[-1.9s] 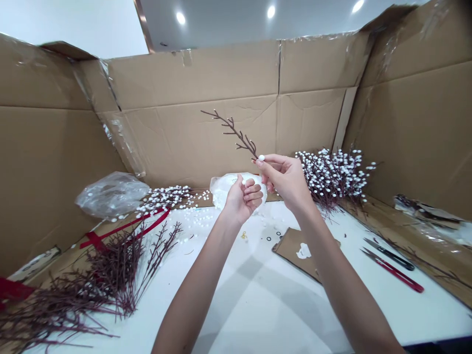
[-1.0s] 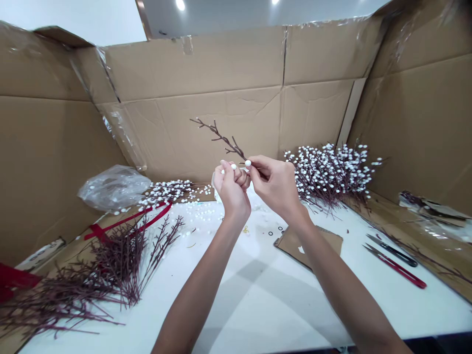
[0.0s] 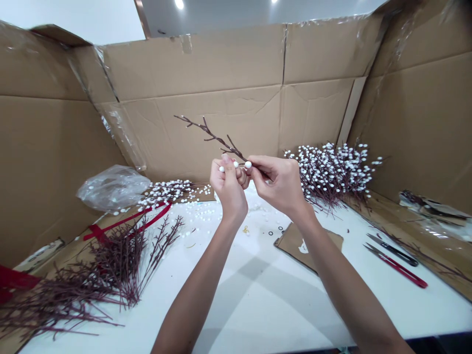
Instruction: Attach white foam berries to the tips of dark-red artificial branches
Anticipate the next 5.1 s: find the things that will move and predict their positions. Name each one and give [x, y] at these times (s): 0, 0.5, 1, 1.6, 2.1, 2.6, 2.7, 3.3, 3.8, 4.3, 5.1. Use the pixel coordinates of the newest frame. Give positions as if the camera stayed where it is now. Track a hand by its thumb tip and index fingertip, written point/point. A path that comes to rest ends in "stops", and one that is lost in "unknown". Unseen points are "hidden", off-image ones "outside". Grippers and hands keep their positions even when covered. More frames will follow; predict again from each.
dark-red artificial branch: [232, 149] [231, 149] [229, 149] [229, 149] [229, 148] [266, 127] [275, 125] [270, 146] [288, 127] [282, 136] [263, 152]
white foam berry: [236, 164] [237, 164] [237, 165] [239, 165] [240, 164] [264, 137] [273, 133] [264, 139] [281, 148] hidden hidden
left hand: [227, 150]/[232, 170] [228, 151]/[234, 170] [230, 153]/[234, 174] [232, 154]/[236, 173] [231, 154]/[234, 174] [239, 150]/[237, 176] [262, 161]/[253, 181] [279, 175]/[272, 195] [292, 185]/[283, 202] [282, 182]/[271, 193] [248, 151]/[247, 169]
right hand: [255, 171]/[245, 176] [257, 171]/[247, 179] [257, 172]/[244, 176] [257, 172]/[247, 178] [252, 170]/[248, 182] [264, 144]/[263, 146] [270, 140]/[269, 143] [282, 148]/[273, 136] [284, 136]/[285, 137] [276, 144]/[276, 148] [258, 168]/[265, 168]

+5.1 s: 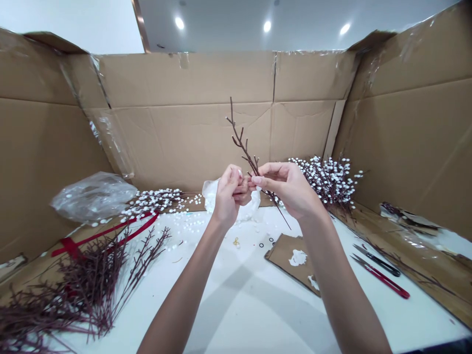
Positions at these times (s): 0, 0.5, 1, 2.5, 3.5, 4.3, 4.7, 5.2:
dark-red artificial branch: [253, 166] [255, 170] [256, 172] [256, 167] [257, 167] [249, 159] [261, 147] [284, 143]
white foam berry: hidden [244, 171] [248, 173] [247, 173] [251, 175] [243, 151] [269, 137] [292, 154]
left hand: [240, 164]/[239, 182] [245, 167]/[242, 181] [249, 171]/[241, 183] [249, 168]/[240, 183] [253, 171]/[243, 184] [235, 161]/[229, 174] [276, 202]/[270, 219] [279, 208]/[273, 225]
right hand: [248, 181]/[256, 181] [249, 182]/[256, 183] [248, 184]/[261, 184] [249, 181]/[258, 180] [248, 178]/[258, 179] [253, 180]/[256, 169] [257, 172]/[260, 159] [278, 150]/[277, 154]

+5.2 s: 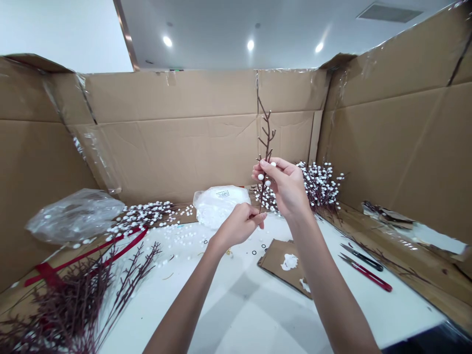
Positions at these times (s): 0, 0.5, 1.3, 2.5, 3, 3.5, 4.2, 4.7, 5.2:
dark-red artificial branch: [266, 154] [269, 157] [241, 168] [239, 172] stops
white foam berry: [273, 164] [275, 164] [253, 177] [250, 181] [248, 180] [250, 181] [246, 183] [246, 181] [250, 180]
white foam berry: hidden [235, 216] [230, 177] [231, 179] [228, 177] [230, 178] [230, 179] [228, 179] [232, 180]
left hand: [267, 215]/[262, 232] [242, 215]/[252, 212] [228, 178]/[218, 176] [229, 178]/[221, 182] [224, 178]/[219, 180] [227, 179]/[221, 183] [228, 180]/[220, 184] [224, 179]/[216, 182] [230, 180]/[220, 184]
right hand: [260, 162]/[260, 165] [262, 161]/[263, 168] [236, 176]/[241, 180] [238, 181]/[238, 185] [234, 179]/[235, 183] [237, 181]/[235, 183] [236, 183]/[234, 183] [229, 181]/[234, 182] [236, 182]/[239, 186]

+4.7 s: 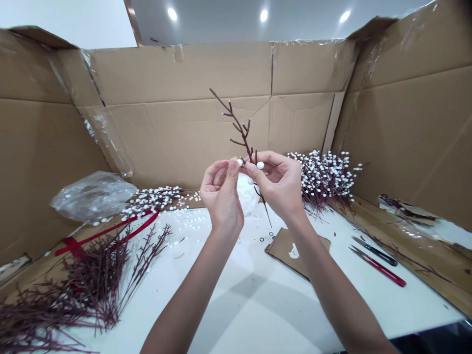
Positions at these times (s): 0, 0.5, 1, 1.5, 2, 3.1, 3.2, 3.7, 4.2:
dark-red artificial branch: [250, 156] [251, 154] [247, 161] [238, 169] [255, 157] [266, 150] stops
white foam berry: [260, 165] [264, 165] [260, 168] [254, 175] [270, 164] [278, 160] stops
white foam berry: [240, 162] [245, 164] [239, 171] [234, 182] [249, 169] [258, 162] [259, 163] stops
white foam berry: hidden hidden hidden hidden [233, 172] [255, 154] [257, 155] [258, 158] [259, 158]
left hand: [236, 162]/[227, 165] [242, 164]/[231, 169] [195, 177]/[199, 182] [202, 246]/[203, 242] [232, 176]/[232, 173] [256, 156]/[255, 155] [258, 156]/[257, 155] [261, 160]/[261, 158] [262, 161]/[258, 156]
right hand: [242, 164]/[247, 166] [249, 167]/[252, 171] [245, 170]/[250, 175] [238, 180]/[247, 185] [251, 167]/[259, 174] [266, 165]/[270, 169] stops

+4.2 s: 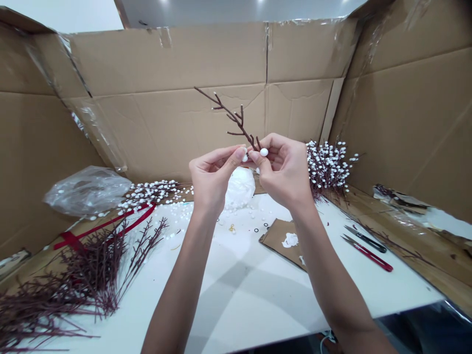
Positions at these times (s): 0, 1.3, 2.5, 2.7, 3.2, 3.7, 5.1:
dark-red artificial branch: [251, 143] [265, 134] [271, 140] [271, 138] [275, 135] [271, 139] [257, 148]
white foam berry: [264, 151] [274, 137] hidden hidden hidden hidden hidden
white foam berry: [245, 158] [251, 133] hidden hidden hidden hidden hidden
white foam berry: [245, 149] [257, 126] hidden hidden hidden hidden hidden
left hand: [248, 152]/[245, 148] [274, 199]/[265, 205] [267, 195]/[270, 202] [267, 193]/[269, 201] [267, 194]/[266, 203] [259, 197]/[260, 197] [212, 215]/[209, 214]
right hand: [251, 156]/[260, 162] [258, 135]/[261, 142] [269, 136]/[269, 138] [270, 133]/[271, 138] [270, 130]/[272, 139] [269, 139]/[270, 145] [254, 151]/[258, 157]

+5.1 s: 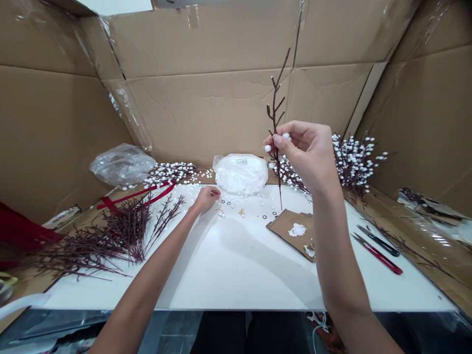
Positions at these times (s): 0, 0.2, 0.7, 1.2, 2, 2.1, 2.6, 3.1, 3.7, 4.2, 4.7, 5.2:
dark-red artificial branch: [275, 133] [275, 130] [273, 132] [272, 131] [273, 128] [274, 127] [274, 124] [273, 123] [272, 126] [271, 127] [271, 122] [271, 122]
white foam berry: hidden [224, 178] [257, 128] [263, 128] [266, 128] [266, 127] [268, 127] [268, 128] [265, 128] [266, 130] [268, 130] [270, 130]
left hand: [223, 197]/[221, 196] [227, 180]/[224, 179] [256, 128]/[255, 124] [263, 127]/[261, 126] [268, 132]/[261, 128] [269, 132]/[262, 128] [271, 133]/[264, 127] [272, 133]/[264, 128] [265, 128]/[261, 127] [268, 130]/[262, 129] [271, 133]/[265, 129] [271, 133]/[265, 130]
right hand: [271, 135]/[275, 142] [271, 135]/[274, 143] [267, 138]/[269, 141] [270, 142]/[269, 144] [274, 144]/[271, 147] [274, 144]/[272, 147] [274, 140]/[268, 142] [275, 139]/[267, 141] [265, 137]/[269, 140] [272, 143]/[266, 143] [277, 143]/[266, 142] [276, 144]/[263, 141]

